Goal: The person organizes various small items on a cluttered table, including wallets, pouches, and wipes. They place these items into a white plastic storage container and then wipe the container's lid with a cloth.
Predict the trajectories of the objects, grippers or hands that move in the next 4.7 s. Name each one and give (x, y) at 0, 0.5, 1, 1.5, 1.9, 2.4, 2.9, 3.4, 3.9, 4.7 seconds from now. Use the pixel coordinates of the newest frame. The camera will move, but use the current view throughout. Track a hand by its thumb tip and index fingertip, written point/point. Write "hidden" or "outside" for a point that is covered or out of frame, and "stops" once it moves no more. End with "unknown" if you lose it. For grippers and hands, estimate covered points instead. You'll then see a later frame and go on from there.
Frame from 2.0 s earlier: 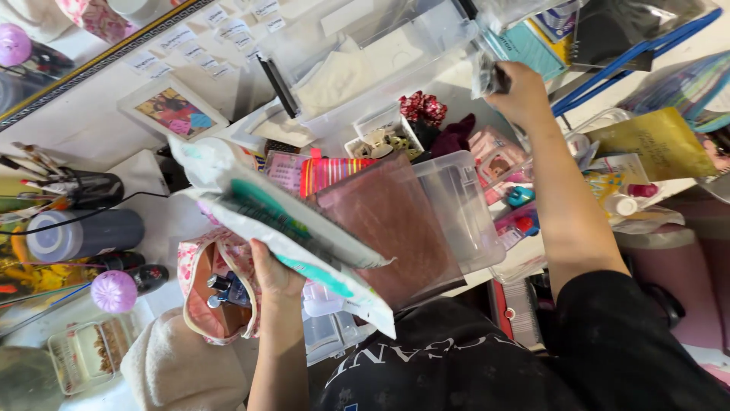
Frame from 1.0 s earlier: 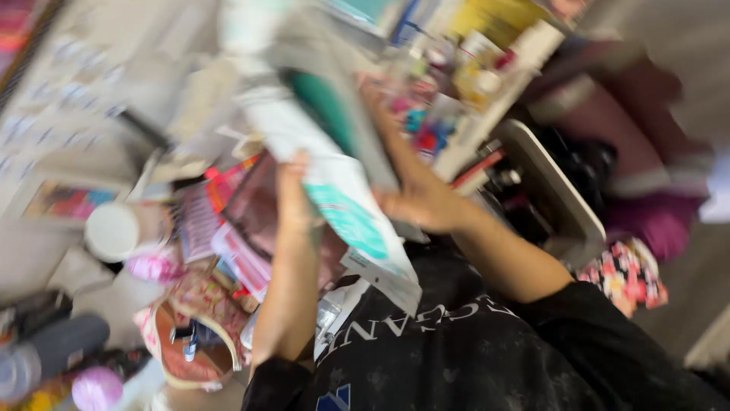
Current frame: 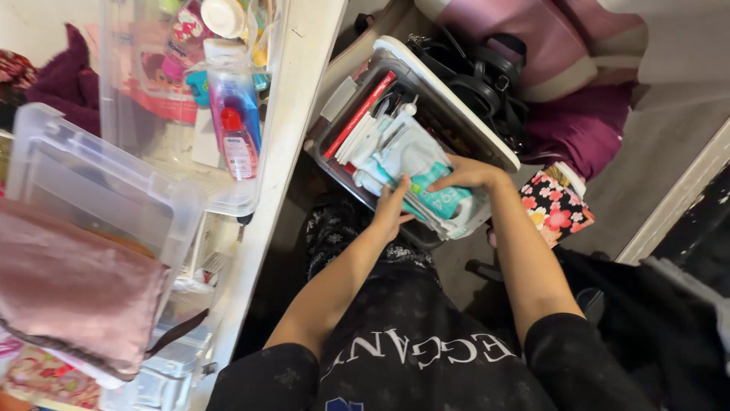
white and teal KF94 mask packets: (411, 177) (398, 168) (399, 188) (396, 186) (395, 159) (407, 168) (370, 184) stops
grey and teal mask packet: (424, 174) (405, 151) (424, 143) (429, 138) (406, 146) (424, 153) (403, 159) stops
left hand: (402, 178)/(397, 182) (378, 183)/(378, 174) (377, 187)/(373, 176) (380, 192)/(363, 164) (387, 176)/(385, 136) (408, 171)/(413, 132) (385, 228)/(379, 186) outside outside outside
right hand: (430, 192)/(421, 162) (411, 184)/(415, 145) (428, 162)/(424, 128) (424, 147)/(426, 121) (401, 177)/(404, 141) (411, 184)/(418, 157) (397, 188)/(404, 154) (308, 172)/(304, 158) outside outside

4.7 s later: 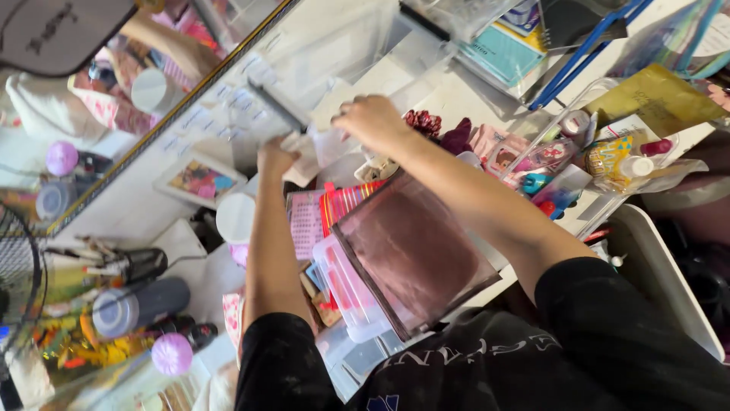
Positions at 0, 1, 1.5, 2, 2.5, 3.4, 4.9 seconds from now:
stack of white folded masks: (306, 154) (317, 123) (310, 134) (299, 137) (368, 121) (549, 182) outside
clear plastic bin with black latches: (348, 74) (348, 74) (347, 63) (358, 90) (348, 101) stops
left hand: (300, 152)/(282, 134) (307, 128)/(294, 128) (308, 123)/(296, 119) (263, 178)/(249, 165) (348, 223)/(332, 216) (513, 290)/(514, 285) outside
right hand: (346, 133)/(345, 130) (358, 146)/(357, 133) (367, 124)/(364, 117) (353, 145)/(356, 136) (387, 181)/(388, 150) (671, 254)/(694, 223) outside

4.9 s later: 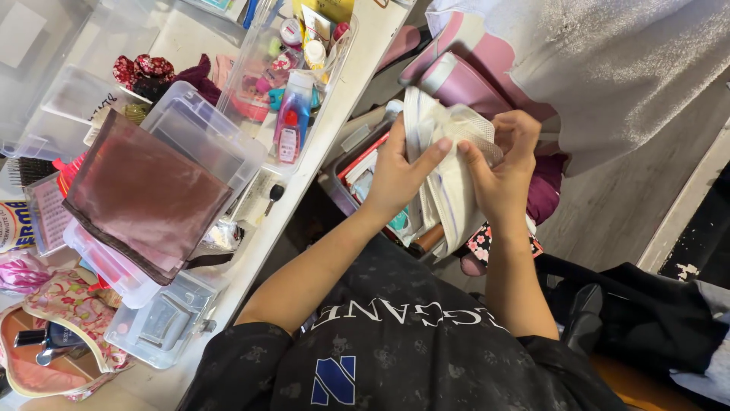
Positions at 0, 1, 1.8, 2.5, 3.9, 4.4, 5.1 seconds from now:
stack of white folded masks: (447, 166) (440, 158) (404, 181) (411, 189) (417, 190) (419, 194) (419, 185)
left hand: (436, 141)/(434, 114) (406, 130)/(431, 129) (373, 156)/(367, 149) (394, 182)/(396, 174) (403, 217)/(412, 197) (403, 219)/(413, 197) (418, 191)/(425, 178)
right hand: (461, 141)/(488, 125) (455, 139)/(472, 139) (429, 179)/(412, 180) (418, 202)/(431, 182) (406, 226)/(416, 203) (421, 219)/(427, 208) (466, 197)/(452, 199)

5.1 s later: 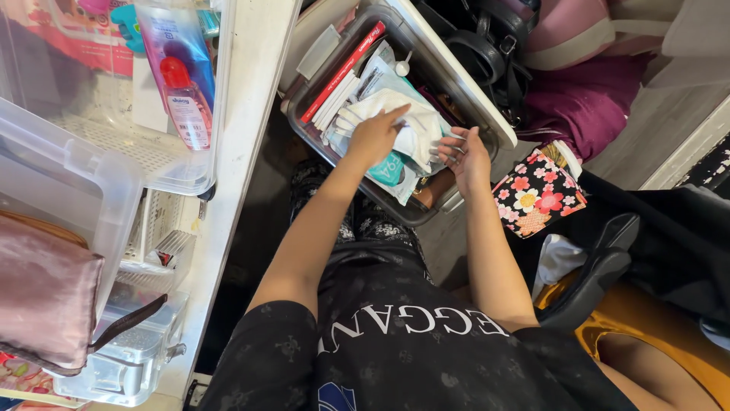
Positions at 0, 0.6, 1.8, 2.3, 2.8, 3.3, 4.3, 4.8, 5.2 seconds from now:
white storage container lid with handle: (456, 69) (456, 69) (456, 69) (433, 55) (433, 57) (435, 57) (398, 126) (389, 121) (388, 129)
left hand: (399, 132)/(408, 108) (396, 154)/(422, 125) (406, 178)/(420, 127) (380, 154)/(385, 117) (359, 136)/(339, 97) (332, 152)/(314, 141) (290, 147)/(278, 137) (327, 71)/(315, 41) (329, 72)/(298, 32)
right hand: (471, 132)/(451, 134) (421, 146)/(418, 141) (455, 170)/(454, 169) (472, 120)/(487, 98) (492, 115)/(486, 100) (493, 115)/(489, 99) (385, 219)/(386, 192) (404, 196)/(419, 187) (444, 191)/(443, 185)

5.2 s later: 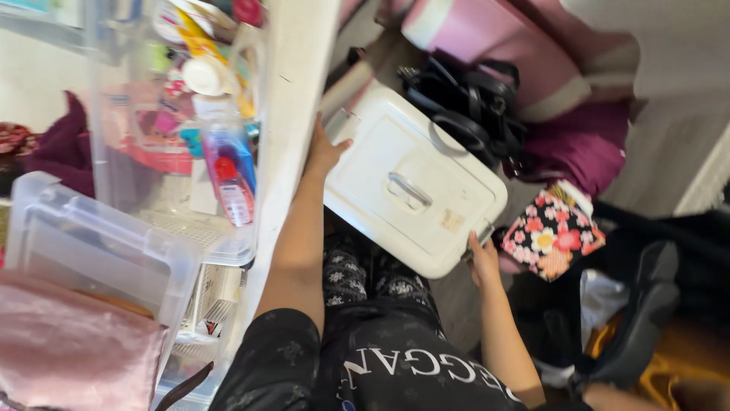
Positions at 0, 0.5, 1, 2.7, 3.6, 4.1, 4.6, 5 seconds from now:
white storage container lid with handle: (408, 183) (405, 176) (404, 172) (401, 174) (401, 174) (401, 174) (414, 170) (415, 164)
maroon cloth: (63, 148) (63, 148) (63, 148) outside (460, 200) (447, 224) (397, 110) (416, 94)
left hand: (351, 143)/(322, 116) (342, 136)/(326, 115) (332, 134)/(328, 111) outside (385, 218)/(400, 188) (383, 225)/(397, 196) (342, 190)/(313, 175) (339, 189)/(312, 171)
right hand: (470, 233)/(469, 227) (463, 224)/(456, 221) (452, 222)/(452, 228) (259, 402)/(221, 278) (440, 226)/(449, 189) (448, 245)/(433, 219) (366, 163)/(368, 148) (367, 144)/(368, 134)

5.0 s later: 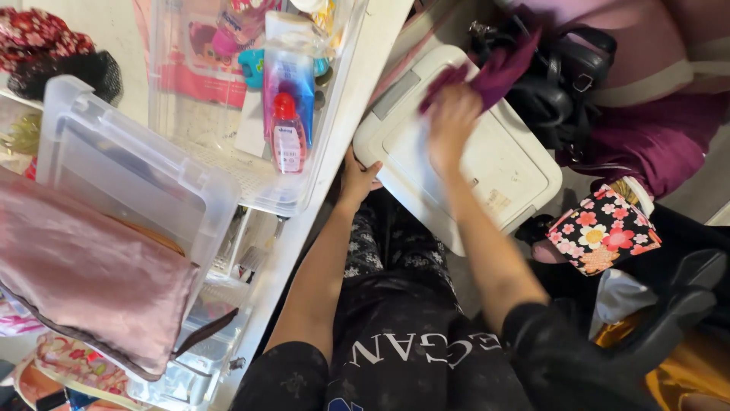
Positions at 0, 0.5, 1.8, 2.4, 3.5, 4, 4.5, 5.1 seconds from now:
maroon cloth: (485, 78) (424, 140) (541, 171) (521, 177) (546, 166) (531, 158) (524, 149) (516, 148)
left hand: (379, 167)/(353, 143) (367, 150)/(354, 137) (420, 190)/(388, 176) (421, 188)/(386, 178) (420, 188)/(386, 175) (419, 187)/(381, 176) stops
right hand: (421, 125)/(425, 114) (404, 179)/(410, 165) (510, 187)/(524, 181) (495, 181)/(508, 171) (504, 165)/(520, 166) (502, 166)/(516, 163) (500, 165)/(514, 162) (494, 161)/(511, 157)

